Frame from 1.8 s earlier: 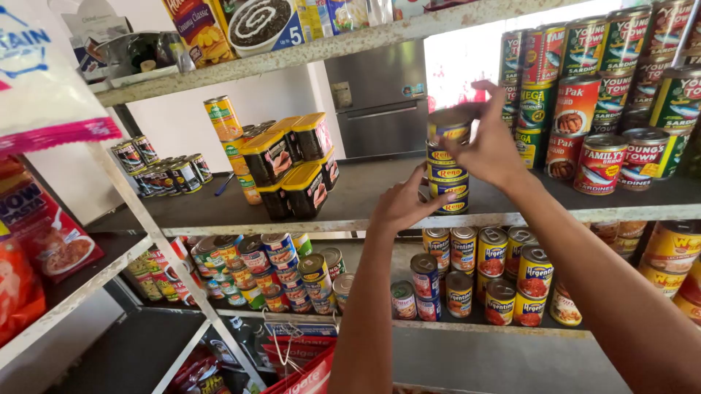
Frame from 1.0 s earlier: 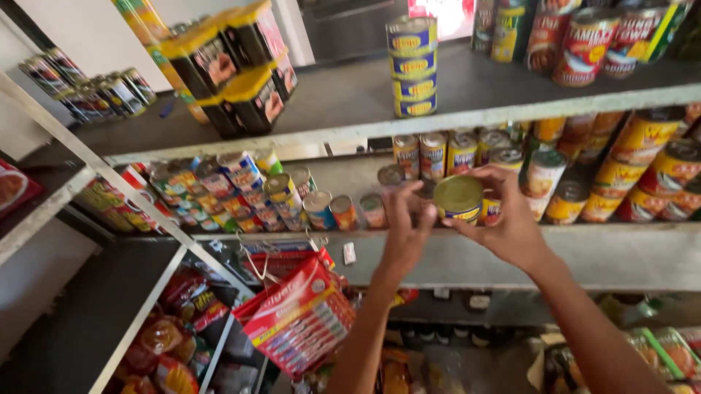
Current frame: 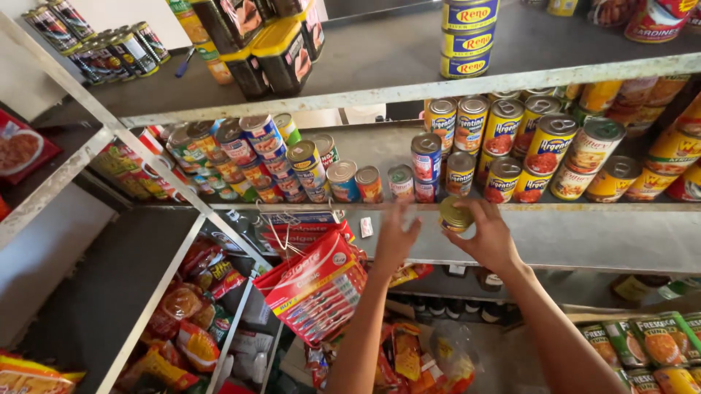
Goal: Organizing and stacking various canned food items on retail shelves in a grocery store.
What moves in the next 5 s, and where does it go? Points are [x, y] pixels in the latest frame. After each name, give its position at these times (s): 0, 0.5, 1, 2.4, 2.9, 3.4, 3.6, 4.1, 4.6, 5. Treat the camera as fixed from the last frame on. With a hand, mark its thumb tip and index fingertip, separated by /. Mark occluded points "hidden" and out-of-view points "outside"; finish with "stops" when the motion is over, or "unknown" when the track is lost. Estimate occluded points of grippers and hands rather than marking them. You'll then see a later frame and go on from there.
yellow and blue Reno liver spread can: [456, 214] [450, 206] [442, 210] [429, 222] [426, 223] [435, 224] [437, 221] [421, 211] [399, 195] [401, 191]
small pink and green can with silver lid: [401, 183] [404, 180] [398, 176] [387, 165] hidden hidden hidden [373, 161] stops
left hand: [421, 218]/[410, 198] [400, 178]/[401, 175] [393, 168]/[395, 168] [384, 161]/[382, 153] [402, 165]/[402, 148] [399, 154]/[387, 157] [401, 157]/[389, 153] [408, 208]/[392, 186] [402, 197]/[394, 185] [409, 196]/[398, 185]
right hand: [445, 232]/[457, 202] [438, 222]/[452, 196] [432, 227]/[443, 200] [420, 238]/[431, 209] [419, 240]/[428, 211] [428, 241]/[437, 213] [427, 236]/[440, 209] [411, 227]/[432, 198] [413, 218]/[411, 199] [427, 227]/[419, 216]

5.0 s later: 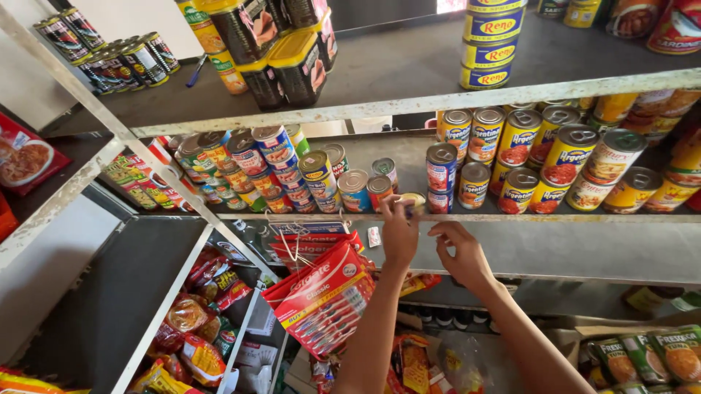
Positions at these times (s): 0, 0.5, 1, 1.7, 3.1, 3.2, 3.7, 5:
small blue and red can: [441, 166] [441, 166] [435, 171] [428, 155] [417, 140] stops
small blue and red can: [440, 200] [440, 200] [437, 204] [434, 190] [424, 175] [424, 172] [426, 168] [420, 167]
left hand: [421, 210]/[408, 199] [416, 204]/[410, 200] [448, 198]/[410, 160] [447, 180]/[414, 154] [434, 166]/[405, 147] [433, 167]/[407, 146] [434, 176]/[408, 147] [403, 238]/[394, 205]
right hand: [440, 242]/[432, 230] [450, 245]/[441, 237] [452, 233]/[442, 218] [431, 221]/[431, 201] [437, 215]/[421, 198] [439, 215]/[422, 196] [438, 218]/[423, 198] [412, 213]/[421, 201]

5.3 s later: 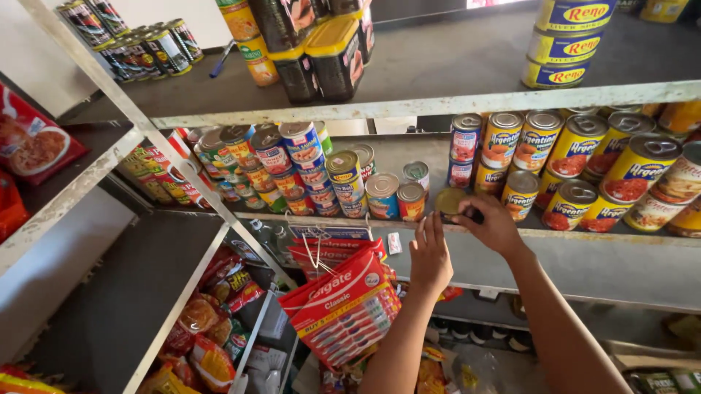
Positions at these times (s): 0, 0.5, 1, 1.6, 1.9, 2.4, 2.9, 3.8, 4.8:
yellow and blue Reno liver spread can: [450, 205] [454, 205] hidden hidden hidden [470, 220] stops
yellow and blue Reno liver spread can: outside outside outside outside [662, 16] [525, 197] [462, 194] hidden hidden
yellow and blue Reno liver spread can: [575, 13] [575, 13] [575, 13] [575, 13] [575, 13] [575, 13] [575, 13] [575, 13] [631, 78]
left hand: [442, 247]/[434, 212] [443, 254]/[433, 212] [485, 191]/[505, 167] [610, 40]/[537, 13] [593, 57]/[527, 28] [479, 235]/[475, 209] [467, 255]/[452, 215] [520, 163]/[505, 139] [568, 100]/[544, 28]
right hand: [454, 220]/[463, 209] [463, 219]/[465, 214] [668, 82]/[672, 58] outside outside [541, 206]/[549, 198] [454, 209]/[460, 187] [556, 133]/[562, 85] [668, 72]/[691, 50]

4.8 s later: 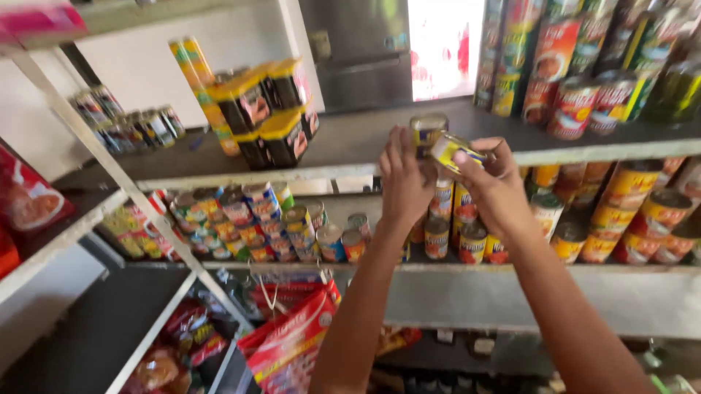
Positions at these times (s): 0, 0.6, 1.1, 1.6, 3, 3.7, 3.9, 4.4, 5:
yellow and blue Reno liver spread can: [458, 156] [403, 234] [395, 235] [394, 234] hidden [397, 240] stops
yellow and blue Reno liver spread can: [428, 129] [428, 129] [428, 129] [428, 129] [454, 114] [400, 227] stops
left hand: [431, 169]/[404, 127] [405, 277]/[378, 247] [405, 281]/[382, 247] [408, 279]/[387, 249] [424, 189]/[412, 147] [415, 293]/[388, 254] stops
right hand: [462, 155]/[473, 143] [392, 242]/[409, 239] [384, 242]/[396, 223] [391, 260]/[395, 223] [438, 126]/[460, 111] [389, 242]/[408, 230] [386, 239]/[403, 231] [390, 240]/[405, 226] [390, 235]/[400, 222]

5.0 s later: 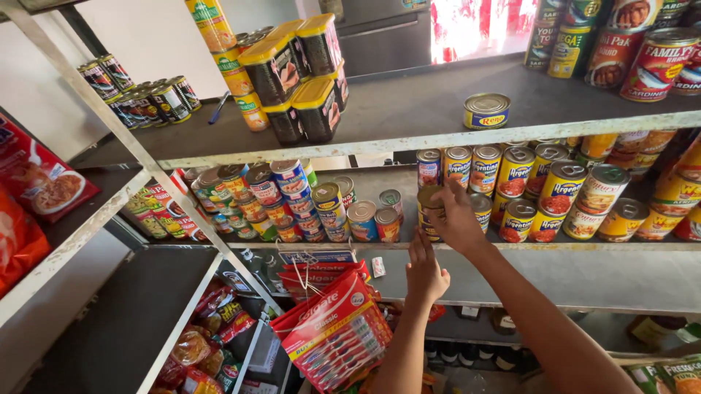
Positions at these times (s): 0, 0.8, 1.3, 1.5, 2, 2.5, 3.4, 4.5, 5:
yellow and blue Reno liver spread can: [486, 112] [498, 105] [483, 86] [486, 99] [441, 188] [432, 192] stops
left hand: [444, 271]/[420, 230] [516, 118]/[488, 75] [502, 102]/[468, 66] [492, 117]/[470, 69] [451, 205]/[437, 163] [440, 205]/[426, 172] [529, 310]/[517, 274] [602, 371]/[581, 329] outside/[674, 352]
right hand: [426, 211]/[437, 197] [498, 123]/[536, 58] [519, 114]/[522, 81] [520, 122]/[528, 90] [463, 204]/[461, 172] [452, 243]/[452, 213] [534, 305]/[529, 275] [604, 370]/[604, 337] outside/[687, 360]

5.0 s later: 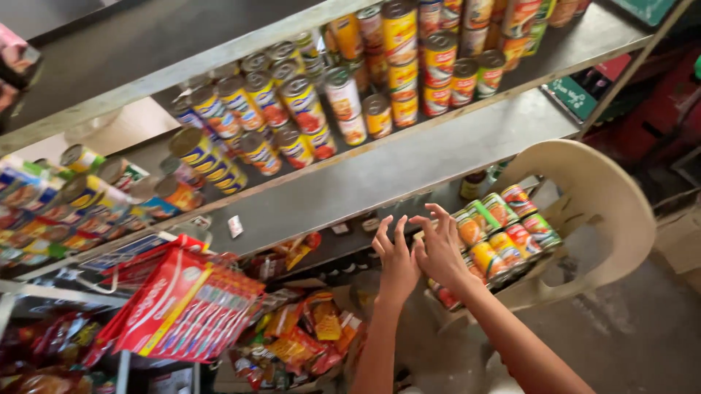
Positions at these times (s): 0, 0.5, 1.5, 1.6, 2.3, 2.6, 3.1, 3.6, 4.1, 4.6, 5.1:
green 555 sardines can: [490, 72] [490, 72] outside outside outside stops
red 555 sardines can: [463, 82] [463, 82] [463, 82] [463, 82] [462, 86] [461, 88] [460, 91] outside outside outside outside
left hand: [417, 246]/[403, 218] [515, 159]/[502, 122] outside outside outside [521, 16]/outside [470, 134]/[457, 121] [565, 22]/outside outside [520, 89]/[507, 38] [480, 136]/[462, 105]
right hand: [420, 243]/[414, 219] [510, 139]/[510, 111] outside outside outside [547, 22]/outside [458, 106]/[469, 64] outside outside [519, 24]/outside [440, 83]/[454, 34]

